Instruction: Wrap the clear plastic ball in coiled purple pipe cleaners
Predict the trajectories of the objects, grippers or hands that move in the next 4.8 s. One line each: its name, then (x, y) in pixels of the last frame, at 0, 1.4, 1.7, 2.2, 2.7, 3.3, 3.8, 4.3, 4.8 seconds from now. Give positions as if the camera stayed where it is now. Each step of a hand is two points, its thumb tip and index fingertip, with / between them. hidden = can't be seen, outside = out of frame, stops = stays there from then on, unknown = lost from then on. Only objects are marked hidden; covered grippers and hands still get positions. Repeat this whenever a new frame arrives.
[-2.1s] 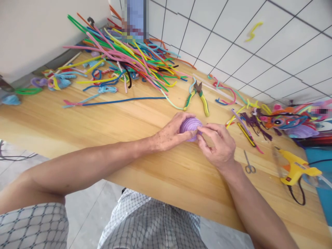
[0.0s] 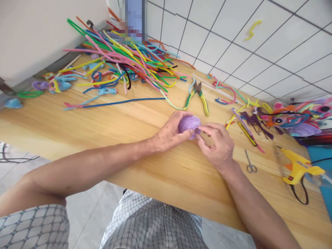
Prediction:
right hand: (198, 134)/(196, 127) (199, 133)/(197, 127) (204, 131)/(200, 129) (204, 133)/(197, 130) (203, 133)/(198, 131) (200, 134)/(197, 129) (198, 135)/(196, 128) (201, 134)/(197, 131) (202, 135)/(197, 133)

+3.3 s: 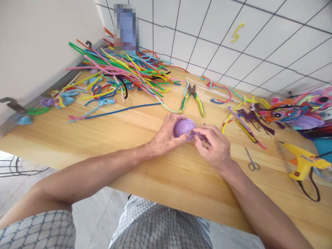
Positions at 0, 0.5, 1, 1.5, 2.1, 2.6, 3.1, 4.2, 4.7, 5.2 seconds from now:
left hand: (191, 136)/(187, 120) (188, 132)/(185, 120) (188, 131)/(182, 120) (188, 132)/(186, 122) (187, 132)/(186, 121) (186, 130)/(185, 118) (188, 131)/(182, 120) (188, 131)/(182, 119) (186, 134)/(184, 120) (188, 134)/(184, 120)

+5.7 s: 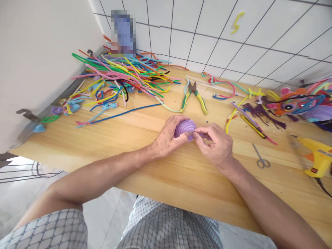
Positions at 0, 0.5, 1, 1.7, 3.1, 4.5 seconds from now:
ball wrapped in coiled purple pipe cleaner: (186, 130) (187, 131) (187, 132) (187, 131) (183, 122) (183, 123)
yellow hot glue gun: (320, 156) (320, 156) (320, 156) (320, 156) (263, 128) (222, 122)
left hand: (189, 134)/(189, 120) (190, 135)/(193, 122) (193, 137)/(194, 122) (191, 135)/(193, 120) (185, 120)/(183, 112) (185, 119)/(183, 113)
right hand: (195, 132)/(194, 134) (197, 132)/(196, 135) (197, 132)/(197, 135) (207, 125)/(210, 122) (243, 134)/(244, 136) (217, 126)/(218, 120)

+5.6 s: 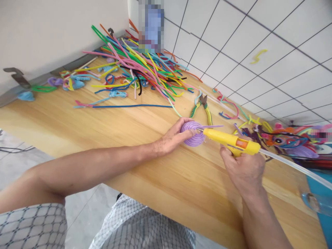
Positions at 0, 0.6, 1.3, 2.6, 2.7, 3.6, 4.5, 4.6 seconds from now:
ball wrapped in coiled purple pipe cleaner: (193, 133) (193, 133) (193, 136) (196, 144) stops
yellow hot glue gun: (234, 142) (234, 142) (268, 143) (289, 181) stops
left hand: (197, 130)/(194, 123) (198, 130)/(195, 123) (200, 133)/(195, 125) (198, 148)/(200, 135) stops
right hand: (225, 144)/(224, 140) (226, 145)/(225, 139) (243, 143)/(244, 140) (211, 147)/(208, 140) (210, 146)/(206, 143) (213, 151)/(204, 150) (211, 154)/(203, 152) (210, 154)/(202, 153)

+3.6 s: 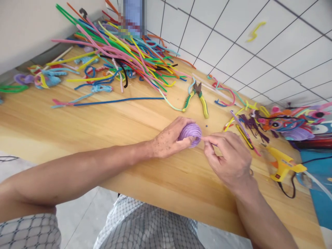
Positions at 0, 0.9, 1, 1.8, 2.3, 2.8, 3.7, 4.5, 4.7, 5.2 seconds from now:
right hand: (208, 142)/(199, 142) (207, 144)/(198, 144) (206, 145)/(198, 145) (206, 142)/(199, 142) (205, 141)/(199, 141) (205, 142)/(200, 141) (200, 142)/(198, 140) (200, 141)/(197, 139) (202, 139)/(199, 137) (203, 139)/(197, 139)

